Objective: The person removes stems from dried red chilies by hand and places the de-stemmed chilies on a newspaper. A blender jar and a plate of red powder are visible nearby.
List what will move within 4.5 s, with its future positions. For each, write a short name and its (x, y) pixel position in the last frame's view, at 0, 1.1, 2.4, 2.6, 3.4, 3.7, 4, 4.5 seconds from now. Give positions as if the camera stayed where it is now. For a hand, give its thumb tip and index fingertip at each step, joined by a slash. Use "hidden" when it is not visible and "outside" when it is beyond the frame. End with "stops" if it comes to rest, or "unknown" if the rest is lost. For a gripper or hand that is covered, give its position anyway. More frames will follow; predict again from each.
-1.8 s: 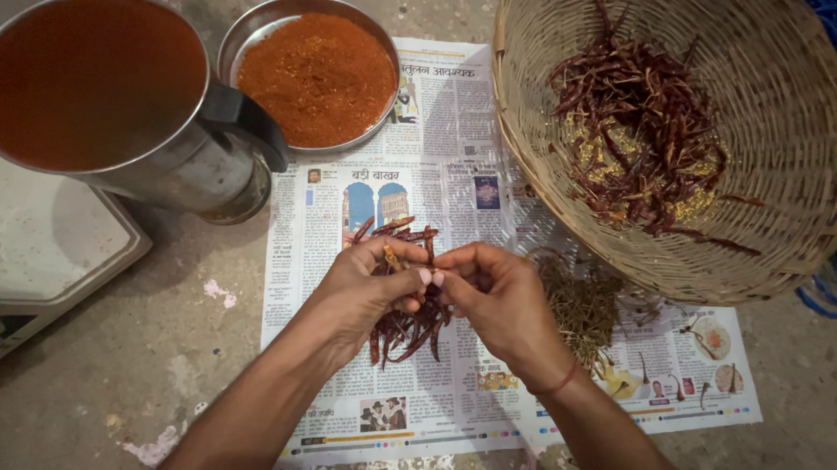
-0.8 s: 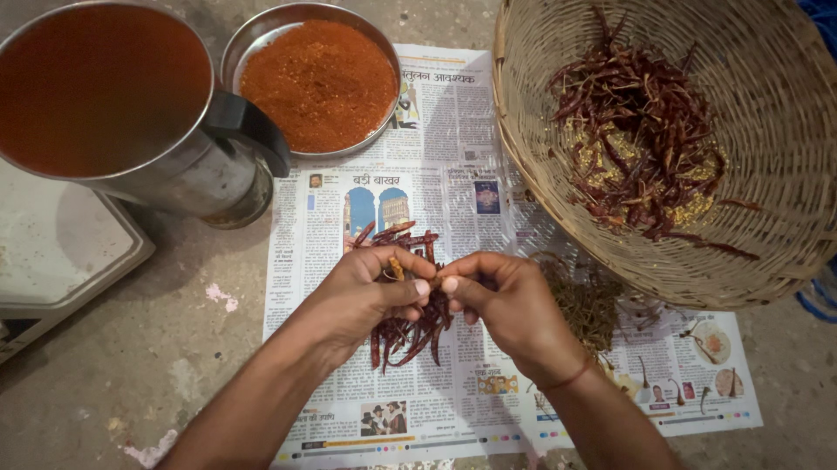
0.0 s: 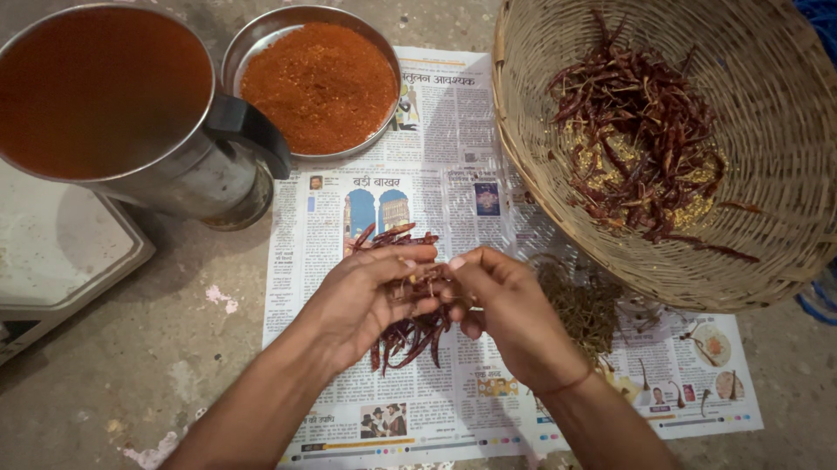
yellowish dried chili: (411, 277) (408, 291) (410, 278) (412, 278) (414, 280) (419, 285) (418, 298) (420, 304)
left hand: (408, 260)/(437, 251) (416, 267)/(433, 266) (404, 265)/(424, 258) (408, 271)/(423, 260) (392, 240)/(422, 255) (416, 275)/(422, 260) (420, 280)/(421, 263) (425, 279)/(429, 275)
right hand: (457, 268)/(454, 282) (459, 284)/(449, 277) (459, 286)/(454, 273) (459, 276)/(457, 274) (455, 260)/(451, 282) (447, 266)/(438, 271) (434, 287)/(427, 278) (443, 273)/(440, 275)

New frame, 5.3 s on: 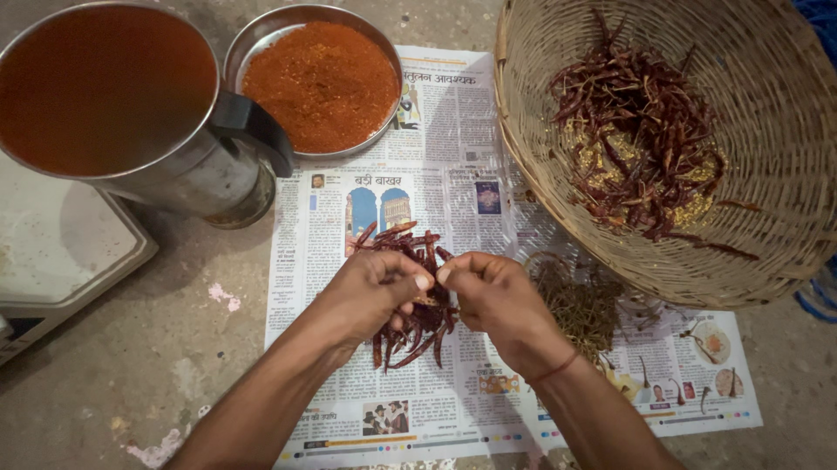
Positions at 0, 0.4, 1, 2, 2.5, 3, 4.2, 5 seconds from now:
yellowish dried chili: (424, 299) (409, 275) (414, 274) (427, 269) (416, 277) (405, 286) stops
left hand: (427, 284)/(428, 289) (401, 253)/(407, 258) (407, 249)/(411, 250) (421, 265)/(425, 267) (427, 280)/(427, 267) (406, 257)/(405, 250) (357, 243)/(352, 228) (339, 253)/(345, 226)
right hand: (445, 277)/(442, 283) (441, 280)/(440, 281) (464, 258)/(440, 272) (452, 263)/(437, 274) (444, 282)/(443, 279) (507, 290)/(500, 306) (542, 301)/(545, 322) (454, 322)/(449, 300)

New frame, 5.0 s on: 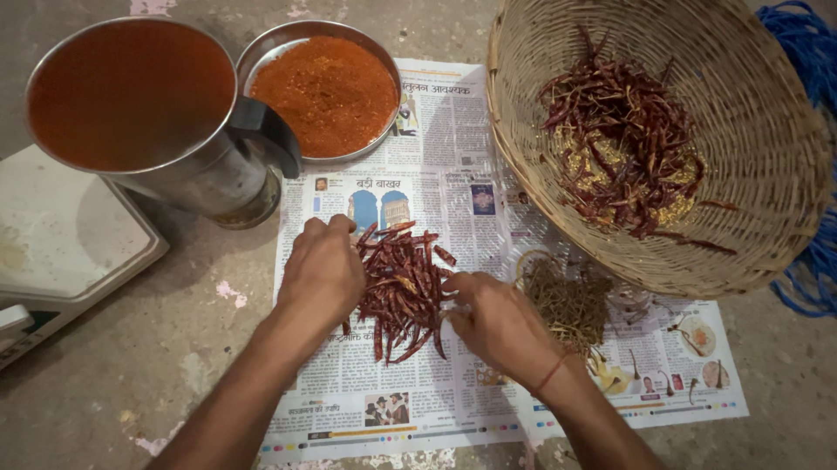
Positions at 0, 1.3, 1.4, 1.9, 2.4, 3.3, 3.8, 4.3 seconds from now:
handful of dried red chilies: hidden hidden hidden hidden hidden (618, 198) (624, 198) (574, 226)
left hand: (343, 249)/(348, 224) (366, 248)/(371, 232) (369, 251)/(369, 237) (373, 276)/(376, 261) (366, 259)/(371, 243) (371, 250)/(380, 237) (373, 253)/(382, 238) (408, 253)/(416, 248)
right hand: (452, 315)/(447, 294) (430, 292)/(421, 271) (436, 275)/(435, 256) (451, 283)/(452, 266) (440, 291)/(429, 271) (580, 173)/(598, 136) (617, 180)/(620, 184) unknown

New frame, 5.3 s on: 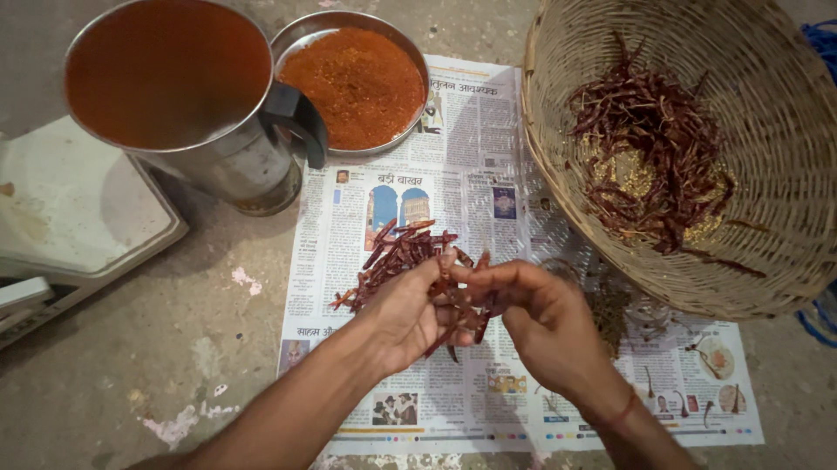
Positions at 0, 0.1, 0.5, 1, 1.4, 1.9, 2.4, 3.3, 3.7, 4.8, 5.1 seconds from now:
handful of dried red chilies: (458, 300) (458, 300) (444, 295) (440, 297) (442, 297) (441, 300) (436, 282) (436, 280) (438, 287) (430, 273) (431, 272)
left hand: (446, 253)/(471, 279) (441, 251)/(469, 279) (444, 256)/(471, 283) (464, 269)/(462, 277) (466, 274)/(462, 287) (453, 275)/(461, 286) (434, 255)/(449, 267) (428, 246)/(460, 259) (432, 252)/(471, 261) (461, 289)/(461, 280) (461, 289)/(463, 281)
right hand: (508, 317)/(474, 284) (502, 310)/(475, 282) (486, 300)/(484, 293) (480, 295)/(485, 287) (473, 297)/(479, 286) (470, 300)/(470, 290) (484, 291)/(478, 292) (469, 300)/(467, 272) (457, 315)/(450, 294) (474, 299)/(475, 282) (474, 302)/(473, 292)

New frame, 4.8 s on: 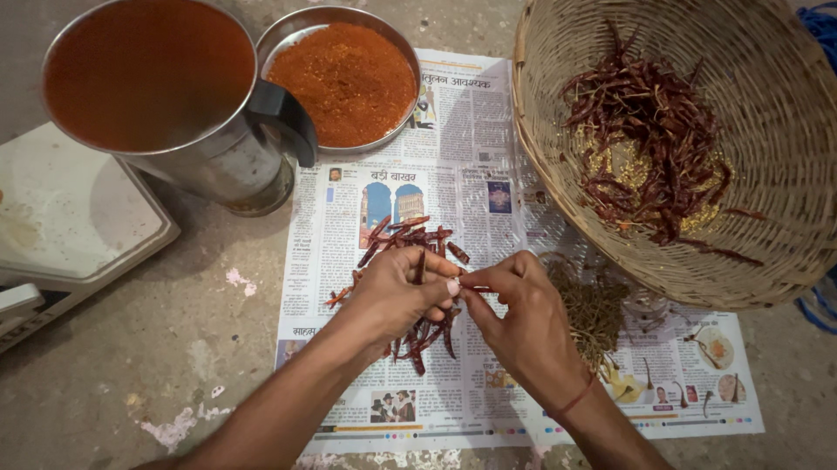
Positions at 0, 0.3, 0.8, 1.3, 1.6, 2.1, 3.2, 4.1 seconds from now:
slender dried red chili: (475, 289) (478, 290) (498, 311) (481, 293) (472, 284) hidden hidden hidden
left hand: (454, 287)/(454, 277) (453, 286)/(456, 278) (436, 258)/(451, 255) (425, 245)/(446, 259) (418, 239)/(442, 251) (388, 218)/(416, 229) (451, 271)/(476, 272) (449, 271)/(464, 272)
right hand: (467, 296)/(468, 279) (467, 299)/(466, 289) (482, 274)/(470, 278) (491, 267)/(472, 273) (489, 267)/(477, 270) (454, 295)/(439, 280) (452, 304)/(455, 283) (461, 301)/(469, 289)

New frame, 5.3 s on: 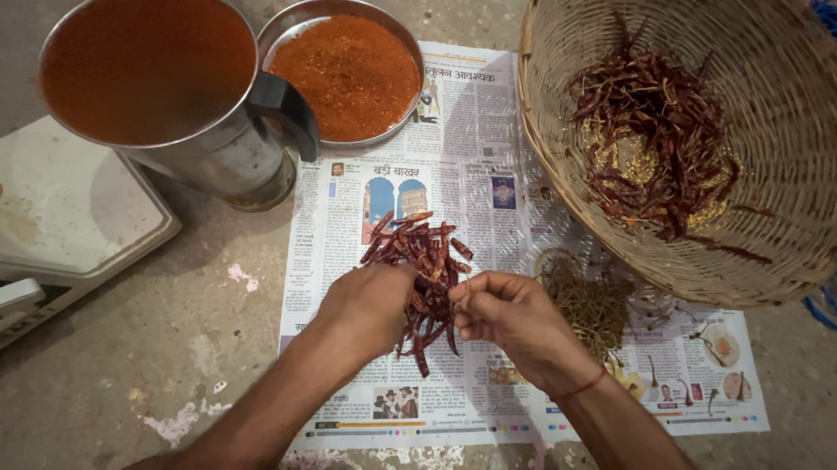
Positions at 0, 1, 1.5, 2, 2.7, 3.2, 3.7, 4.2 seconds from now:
small dried red chili: hidden (433, 316) (438, 289) (447, 291) (435, 305) (432, 274) (439, 277) hidden
left hand: (389, 307)/(405, 285) (421, 319)/(426, 311) (424, 273)/(423, 265) (443, 283)/(448, 277) (433, 294)/(438, 301) (423, 272)/(424, 279) (441, 256)/(435, 268) (459, 291)/(469, 286)
right hand: (469, 299)/(458, 300) (487, 290)/(485, 305) (450, 309)/(447, 304) (447, 305)/(446, 309) (447, 315)/(442, 316) (458, 305)/(458, 326) (459, 293)/(439, 293) (476, 273)/(445, 288)

